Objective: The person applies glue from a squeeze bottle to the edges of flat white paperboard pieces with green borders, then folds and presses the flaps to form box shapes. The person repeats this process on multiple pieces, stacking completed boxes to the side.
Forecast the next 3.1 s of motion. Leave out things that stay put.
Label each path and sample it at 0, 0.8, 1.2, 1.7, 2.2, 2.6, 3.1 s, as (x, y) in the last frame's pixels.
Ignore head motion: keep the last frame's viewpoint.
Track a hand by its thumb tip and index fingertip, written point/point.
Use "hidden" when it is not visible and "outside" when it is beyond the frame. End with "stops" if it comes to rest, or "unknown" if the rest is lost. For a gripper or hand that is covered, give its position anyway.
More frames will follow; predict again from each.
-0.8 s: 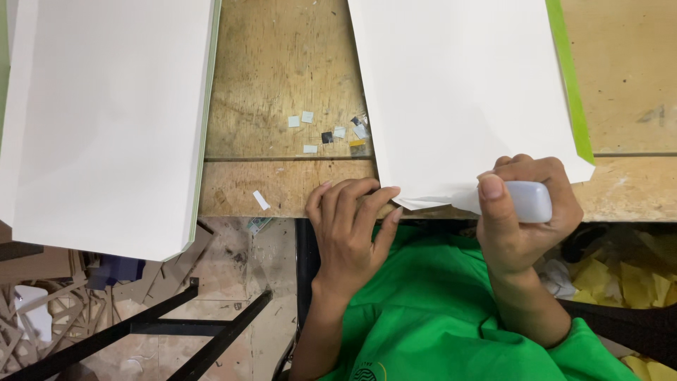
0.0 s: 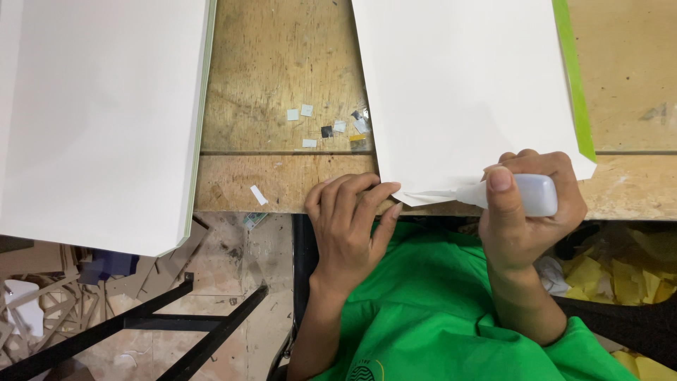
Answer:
white paperboard with green border: (471, 76) (468, 72) (466, 68) (482, 56) (495, 33) (491, 19) (472, 5)
translucent glue squeeze bottle: (519, 196) (664, 199) outside outside outside outside outside
left hand: (398, 203)/(395, 186) (399, 204)/(394, 187) (400, 204)/(393, 187) (429, 217)/(398, 182) (509, 184)/(505, 143) (490, 162)/(505, 123) (500, 136)/(504, 96)
right hand: (496, 168)/(506, 181) (672, 164)/(666, 187) outside outside (676, 173)/outside (666, 168)/outside (509, 123)/(517, 70)

